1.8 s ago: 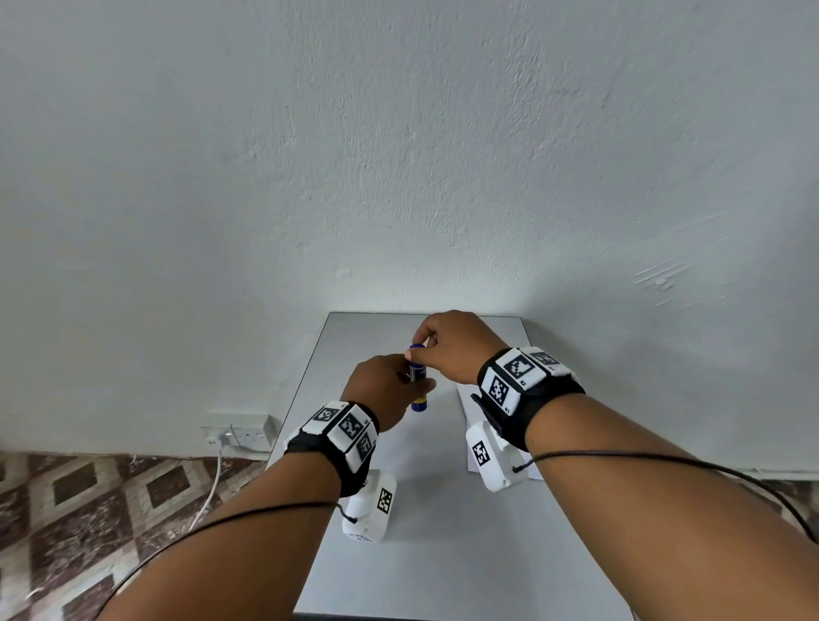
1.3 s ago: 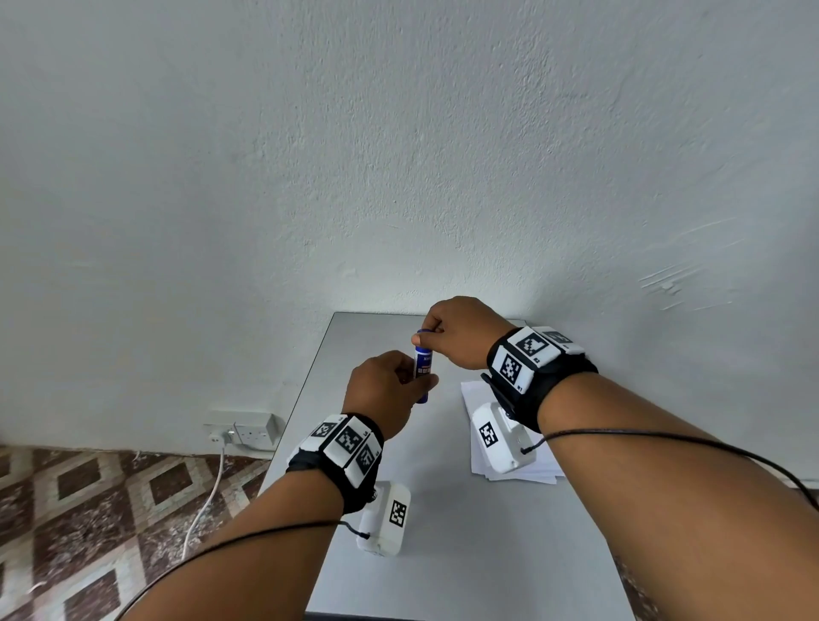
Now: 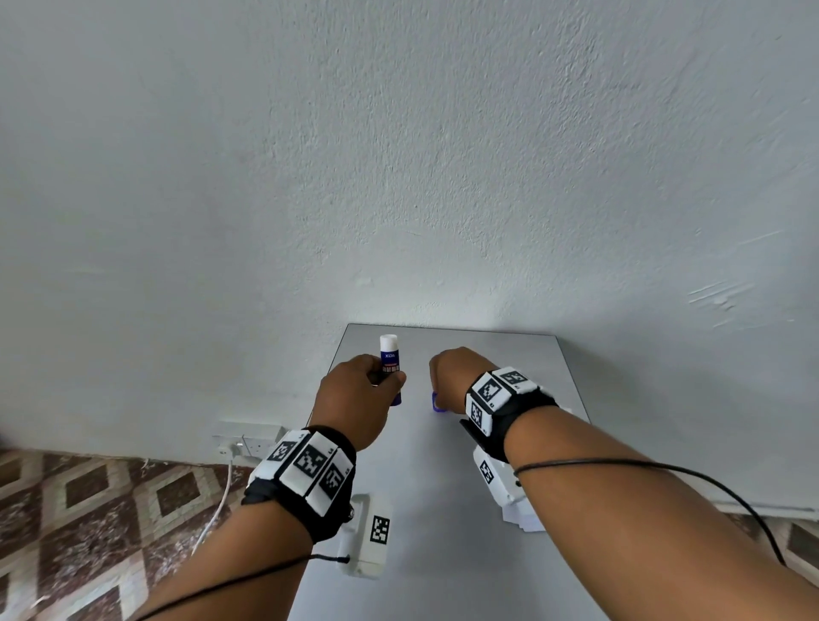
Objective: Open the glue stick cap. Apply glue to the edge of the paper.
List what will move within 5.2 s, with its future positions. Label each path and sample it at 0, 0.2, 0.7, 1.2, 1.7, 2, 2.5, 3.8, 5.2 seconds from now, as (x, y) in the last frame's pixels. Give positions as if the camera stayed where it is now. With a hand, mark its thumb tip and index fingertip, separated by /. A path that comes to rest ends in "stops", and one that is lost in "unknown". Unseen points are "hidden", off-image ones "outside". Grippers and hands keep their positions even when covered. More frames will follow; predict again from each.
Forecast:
glue stick: (390, 366) (394, 371) (469, 378) (486, 389) (487, 397) (485, 397) (485, 396) (489, 396) (437, 404)
left hand: (396, 368)/(391, 369) (401, 371)/(394, 372) (477, 408)/(468, 401) (498, 428)/(474, 437) (500, 435)/(488, 438) (505, 437)/(480, 437) (496, 440)/(489, 448) (495, 438)/(486, 440) (447, 422)/(434, 417)
right hand: (442, 398)/(440, 387) (439, 399)/(444, 391) (458, 387)/(470, 395) (483, 385)/(484, 398) (486, 393)/(483, 393) (486, 393)/(483, 391) (484, 392)/(482, 391) (488, 394)/(485, 392) (527, 515)/(534, 454)

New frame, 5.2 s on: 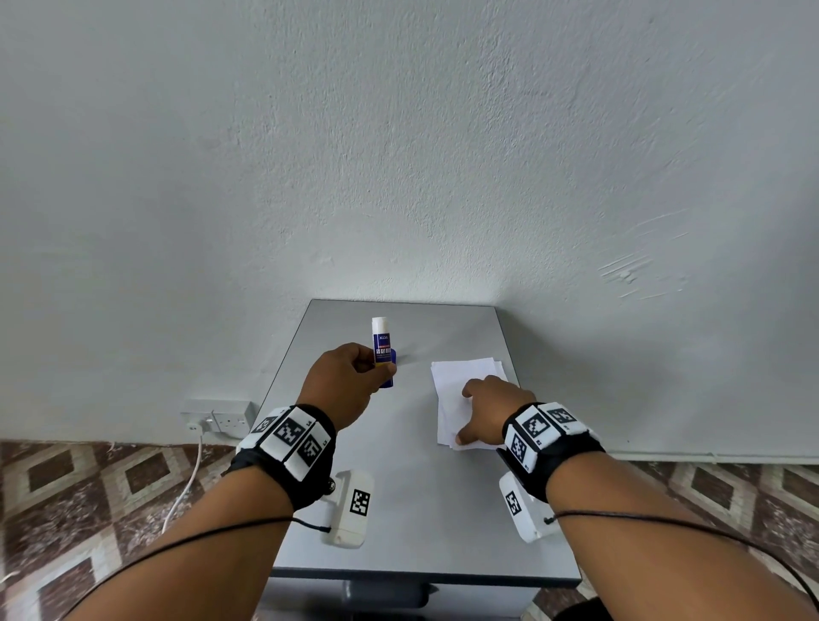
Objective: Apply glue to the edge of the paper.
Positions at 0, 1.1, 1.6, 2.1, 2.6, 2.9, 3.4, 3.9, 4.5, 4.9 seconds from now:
glue stick: (383, 350) (339, 354) (380, 366) (379, 370) (328, 383) (316, 350) (345, 368) (366, 367) (338, 403) (311, 386)
white paper sheet: (466, 397) (374, 428) (376, 435) (376, 436) (374, 433) (375, 433) (371, 433) stops
left hand: (390, 363)/(381, 361) (346, 343)/(335, 346) (386, 358)/(372, 358) (383, 359)/(366, 364) (334, 376)/(315, 382) (319, 343)/(313, 351) (349, 357)/(335, 363) (370, 356)/(356, 365) (344, 393)/(327, 399) (318, 375)/(303, 386)
right hand: (456, 438)/(466, 395) (395, 418)/(390, 407) (404, 430)/(398, 428) (397, 431)/(395, 421) (400, 431)/(394, 421) (400, 431)/(401, 421) (388, 431)/(379, 413) (375, 437)/(379, 407) (376, 436)/(379, 406) (378, 432)/(388, 416)

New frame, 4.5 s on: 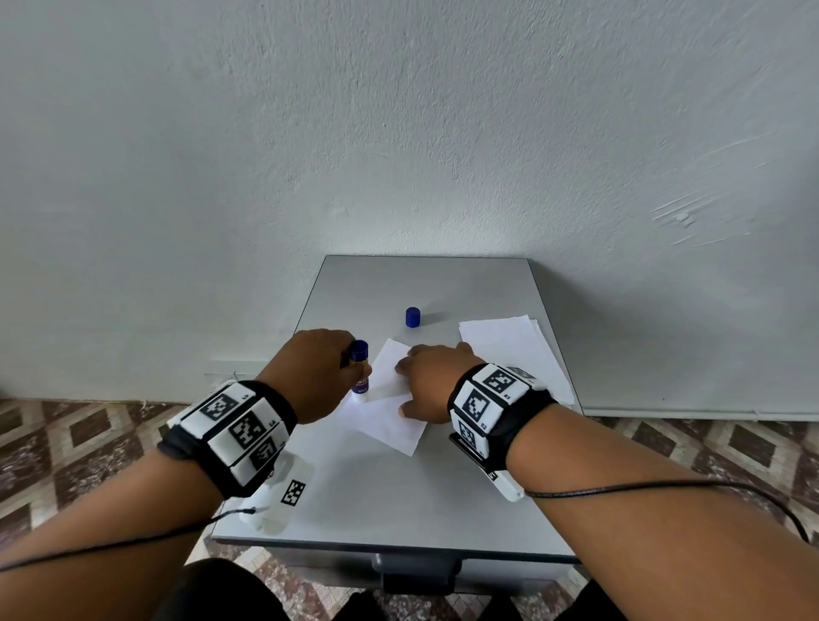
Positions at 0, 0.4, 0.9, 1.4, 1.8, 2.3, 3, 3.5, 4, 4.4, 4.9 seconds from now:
glue stick: (360, 369) (328, 352) (348, 338) (355, 329) (372, 333) (350, 353) (340, 329) (376, 329) (376, 344) (343, 391) (319, 283)
left hand: (365, 358)/(347, 364) (336, 339)/(320, 351) (354, 326)/(339, 335) (361, 318)/(346, 323) (376, 321)/(358, 332) (355, 341)/(337, 351) (344, 319)/(329, 329) (384, 318)/(367, 326) (381, 332)/(363, 341) (347, 380)/(328, 390) (315, 284)/(317, 292)
right hand: (401, 402)/(403, 370) (404, 399)/(414, 381) (418, 404)/(399, 386) (390, 399)/(389, 377) (392, 399)/(390, 383) (397, 404)/(388, 382) (411, 389)/(413, 370) (400, 390)/(399, 375) (398, 394)/(397, 377) (400, 395)/(398, 375) (405, 398)/(419, 377)

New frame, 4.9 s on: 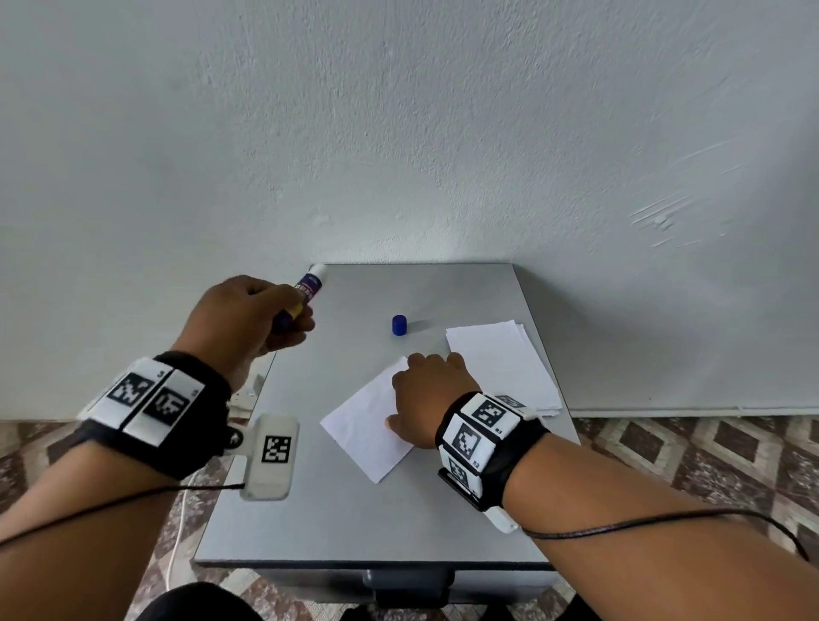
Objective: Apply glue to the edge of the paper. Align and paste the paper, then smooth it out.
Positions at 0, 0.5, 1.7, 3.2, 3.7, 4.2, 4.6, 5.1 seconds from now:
glue stick: (301, 294) (368, 315) stops
white paper sheet: (380, 419) (397, 401) (361, 439) (351, 460) (351, 460) (351, 460) hidden hidden
white paper sheet: (502, 364) (502, 364) (502, 364) (478, 361) (409, 350) (383, 415) (387, 430) (387, 432)
left hand: (297, 295)/(299, 303) (370, 325)/(355, 311) (337, 326)/(321, 314) (350, 340)/(339, 336) (380, 332)/(373, 315) (336, 391)/(319, 406) (339, 415)/(310, 424) (338, 416)/(317, 421)
right hand: (392, 408)/(406, 386) (403, 426)/(405, 407) (393, 442)/(396, 430) (483, 350)/(490, 358) (429, 320)/(435, 328) (431, 385)/(435, 387) (435, 397)/(437, 391) (435, 395)/(438, 394)

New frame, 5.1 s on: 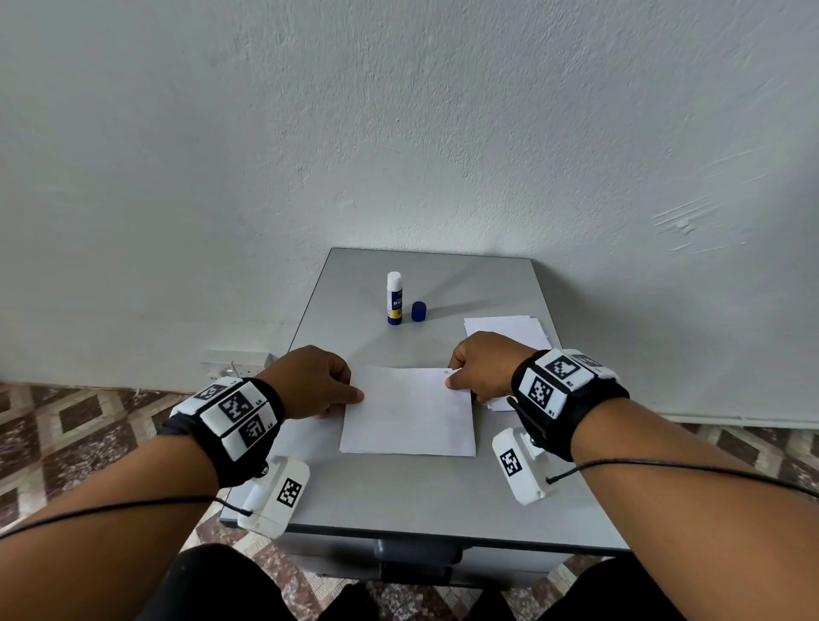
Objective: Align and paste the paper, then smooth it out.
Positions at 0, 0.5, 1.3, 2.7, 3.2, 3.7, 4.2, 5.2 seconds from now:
white paper sheet: (408, 411) (407, 412) (397, 414) (384, 435) (380, 428) (405, 410) (403, 405) (409, 410)
left hand: (359, 394)/(340, 397) (360, 400)/(341, 396) (362, 401)/(341, 381) (369, 379)/(342, 361) (363, 381)/(340, 365) (369, 370)/(345, 358) (368, 378)/(347, 363) (383, 407)/(373, 367)
right hand: (455, 380)/(456, 379) (447, 373)/(461, 377) (408, 424)/(426, 374) (385, 428)/(376, 375) (362, 451)/(380, 405) (452, 409)/(386, 411) (394, 431)/(414, 376) (438, 445)/(451, 391)

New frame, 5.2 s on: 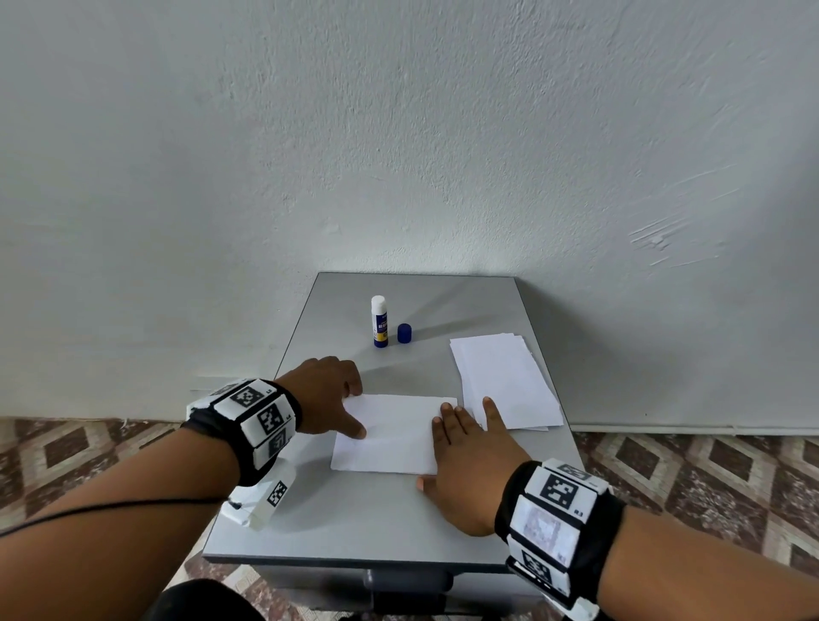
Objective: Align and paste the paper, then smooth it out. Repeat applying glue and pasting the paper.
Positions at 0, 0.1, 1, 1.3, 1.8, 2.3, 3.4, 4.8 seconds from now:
glue stick: (379, 321) (379, 321) (379, 321) (379, 321) (379, 321) (379, 321) (379, 321) (428, 387)
white paper sheet: (395, 434) (395, 433) (337, 367) (343, 369) stops
white paper sheet: (504, 379) (504, 379) (504, 379) (504, 379) (495, 372) (497, 374) (416, 466) (420, 471)
left hand: (369, 431)/(359, 391) (371, 428)/(360, 393) (306, 347)/(303, 349) (326, 357)/(320, 334) (331, 380)/(333, 358) (333, 380)/(332, 359) (395, 467)/(406, 434) (437, 385)/(425, 382)
right hand: (424, 469)/(437, 413) (424, 470)/(437, 413) (447, 399)/(465, 351) (473, 412)/(490, 357) (485, 425)/(496, 385) (509, 397)/(497, 383) (443, 476)/(445, 446) (446, 481)/(445, 451)

